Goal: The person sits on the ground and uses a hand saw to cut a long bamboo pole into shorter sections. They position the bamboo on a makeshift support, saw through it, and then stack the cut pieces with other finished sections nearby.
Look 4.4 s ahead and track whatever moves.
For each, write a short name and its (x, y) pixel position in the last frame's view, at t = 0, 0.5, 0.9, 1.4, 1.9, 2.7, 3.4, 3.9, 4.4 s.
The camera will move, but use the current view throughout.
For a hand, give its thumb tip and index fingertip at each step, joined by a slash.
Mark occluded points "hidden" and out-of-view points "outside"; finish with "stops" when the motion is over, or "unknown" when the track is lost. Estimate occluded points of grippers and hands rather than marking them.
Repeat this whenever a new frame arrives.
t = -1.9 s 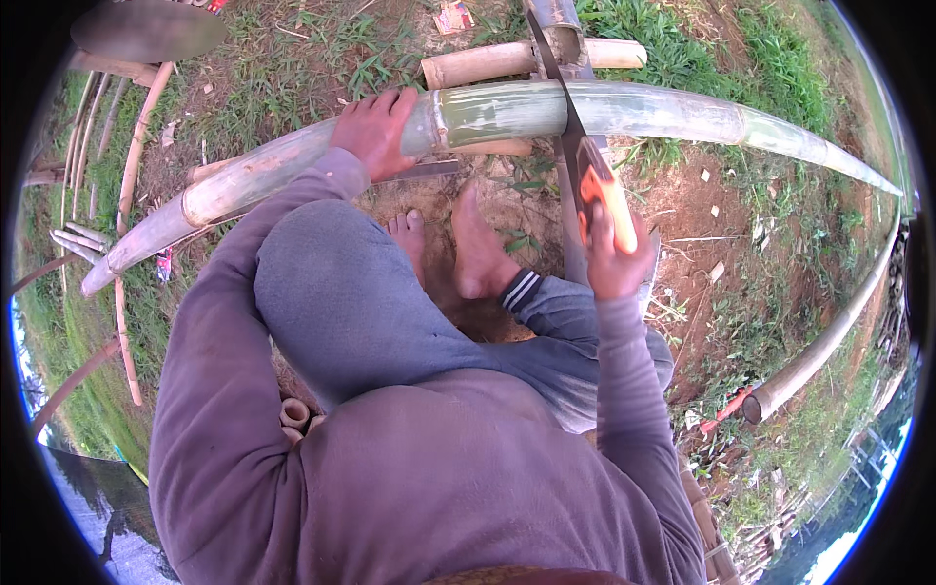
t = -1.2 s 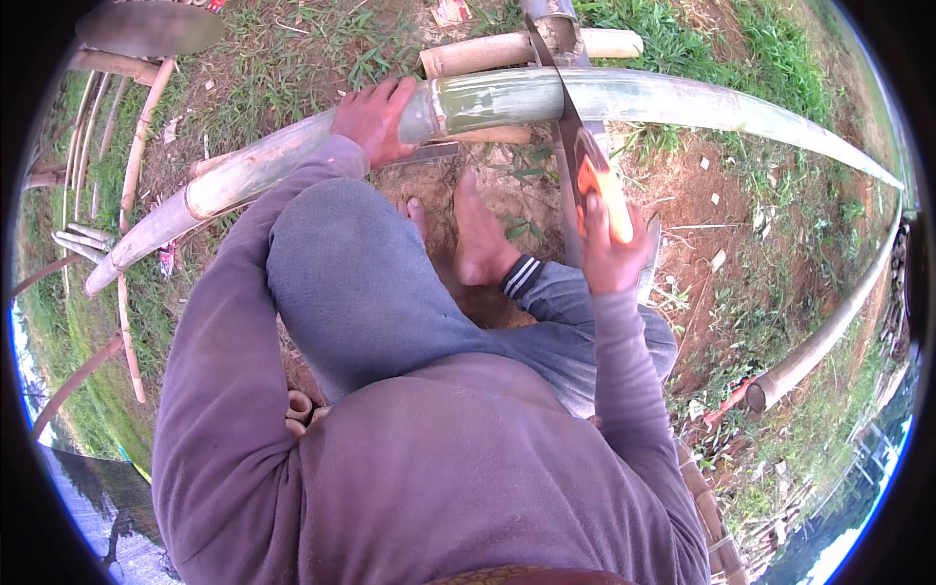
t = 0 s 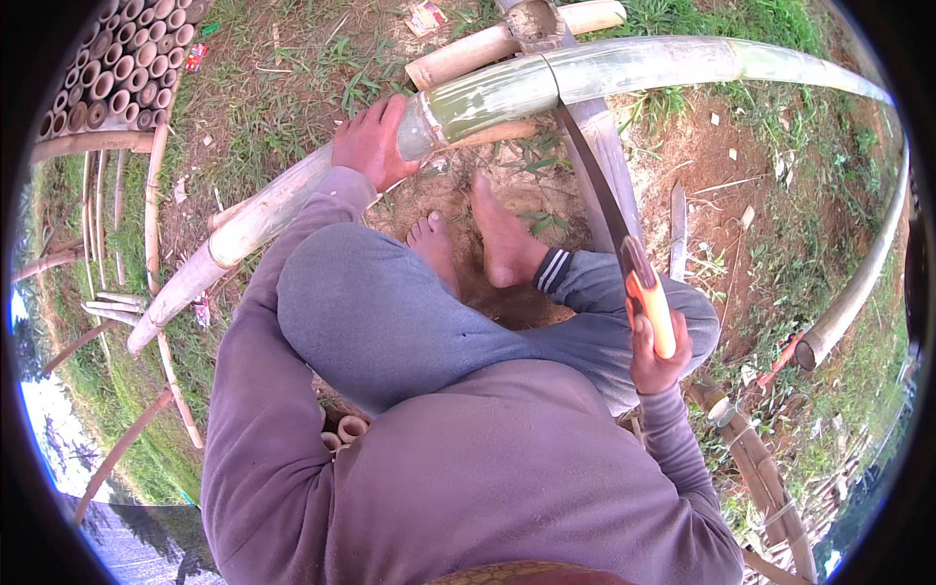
hand saw with orange handle: (622, 237) (606, 208) (577, 99) (567, 83) (570, 107) (563, 80) (581, 161) (573, 143) (577, 143)
short green bamboo section: (297, 190) (306, 178) (310, 167) (308, 167) (317, 180) (303, 151) (296, 160) (294, 161) (312, 152)
left hand: (413, 160)/(401, 99) (410, 161)/(394, 99) (413, 154)/(403, 95) (409, 158)/(398, 94) (415, 176)/(399, 111) (407, 132)/(399, 76) (400, 144)/(386, 87) (402, 142)/(389, 88) (393, 151)/(383, 98)
right hand: (637, 317)/(648, 310) (610, 289)/(623, 283) (578, 166)/(592, 167) (562, 140)/(576, 139) (577, 177)/(586, 173) (570, 139)/(576, 141) (583, 222)/(594, 221) (572, 207)/(586, 211) (578, 203)/(587, 200)

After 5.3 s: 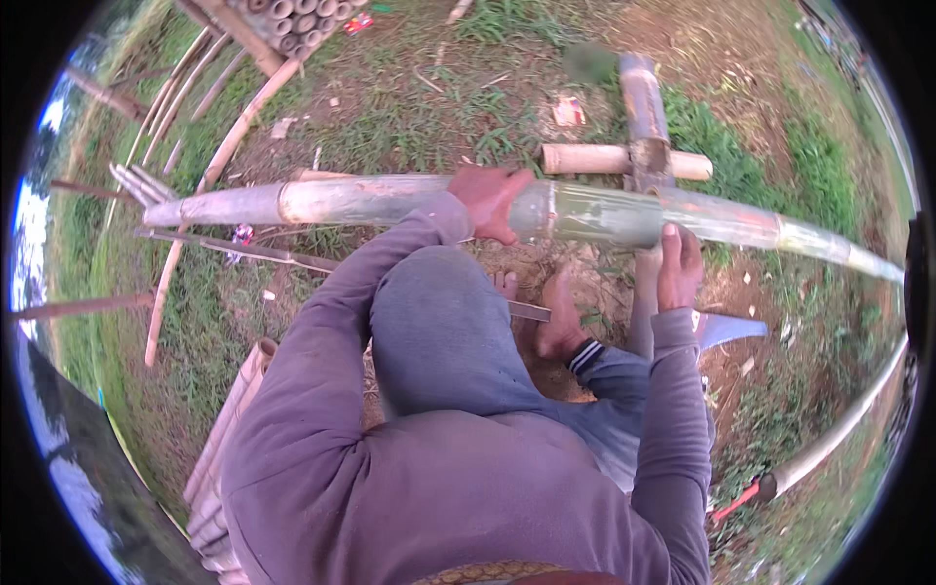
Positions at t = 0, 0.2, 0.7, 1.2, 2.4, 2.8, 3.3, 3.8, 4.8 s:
short green bamboo section: (383, 200) (385, 195) (358, 214) (333, 216) (304, 583) (336, 563) (335, 565) (236, 572) hidden
long green bamboo pole: (782, 234) (782, 234) (782, 234) (782, 234) (782, 234) (782, 234) (782, 234) (782, 234) (834, 255)
left hand: (509, 237)/(522, 183) (520, 242)/(531, 191) (281, 209)/(303, 189) (270, 245)/(293, 223) (284, 575)/(293, 572) (301, 573)/(323, 584) (311, 561)/(308, 583) (197, 545)/(200, 557) (698, 260)/(710, 203)
right hand: (669, 227)/(667, 223) (671, 204)/(654, 206) (723, 258)/(716, 255) (731, 166)/(727, 164) outside/(366, 570) (326, 452)/(299, 433) (329, 439)/(301, 431) (449, 245)/(455, 225) (553, 296)/(562, 283)

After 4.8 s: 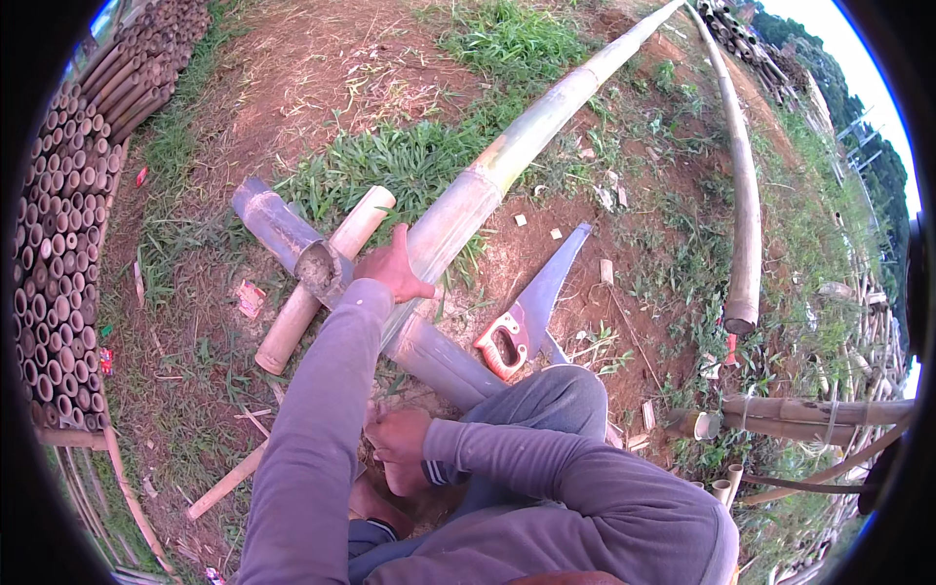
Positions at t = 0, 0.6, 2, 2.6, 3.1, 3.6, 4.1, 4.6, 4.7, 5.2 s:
long green bamboo pole: (534, 129) (445, 157) (223, 340) (175, 494) stops
long flat bamboo measuring strip: hidden hidden hidden (237, 574) (218, 568) (186, 551) (180, 534) (157, 490) (160, 486) (180, 455)
left hand: (434, 298)/(397, 232) (235, 488)/(202, 418) (170, 542)/(178, 526) (318, 507)/(300, 501) (289, 482)/(271, 475) (255, 471)/(230, 463) (241, 460)/(221, 451) (212, 430)/(196, 419) stops
right hand: (378, 453)/(375, 432) (506, 197)/(493, 214) (211, 361)/(226, 355) (359, 470)/(346, 451) (329, 435)/(320, 412) (307, 407)/(306, 381) (294, 392)/(292, 368) (260, 353)/(245, 323) (287, 339)/(273, 306) (496, 336)/(524, 328)

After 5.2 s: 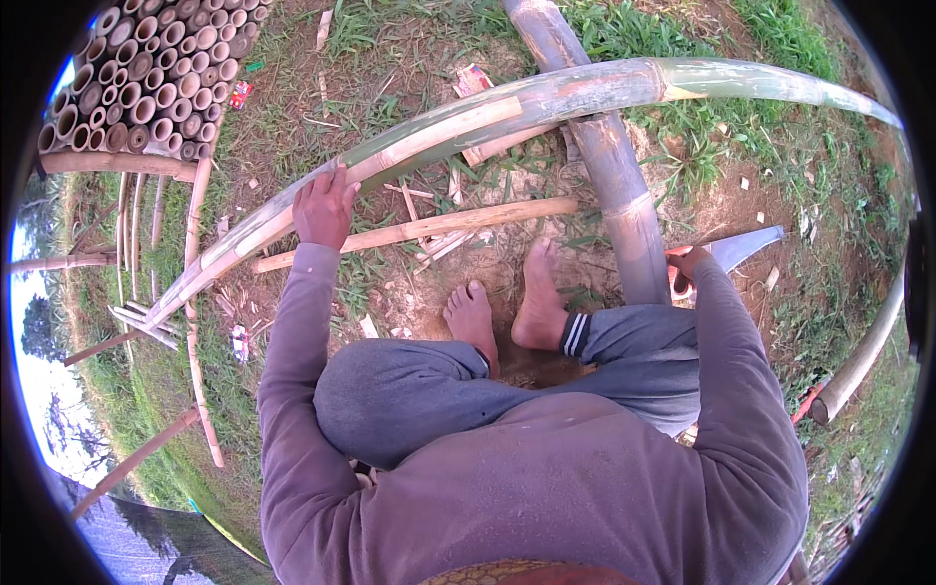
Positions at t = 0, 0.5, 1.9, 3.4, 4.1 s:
hand saw with orange handle: (724, 254) (735, 223) (534, 148) (743, 207) (733, 228)
long green bamboo pole: (534, 102) (534, 102) (534, 102) (495, 110) (513, 188)
long flat bamboo measuring strip: (314, 197) (309, 204) (307, 193) (383, 272) (383, 272)
left hand: (356, 187)/(343, 165) (353, 189)/(340, 167) (349, 175)/(340, 169) (282, 226)/(312, 200) (297, 281)/(310, 249)
right hand: (667, 260)/(688, 270) (701, 203)/(714, 214) (566, 212)/(571, 208) (736, 229)/(739, 235) (729, 247)/(731, 251)

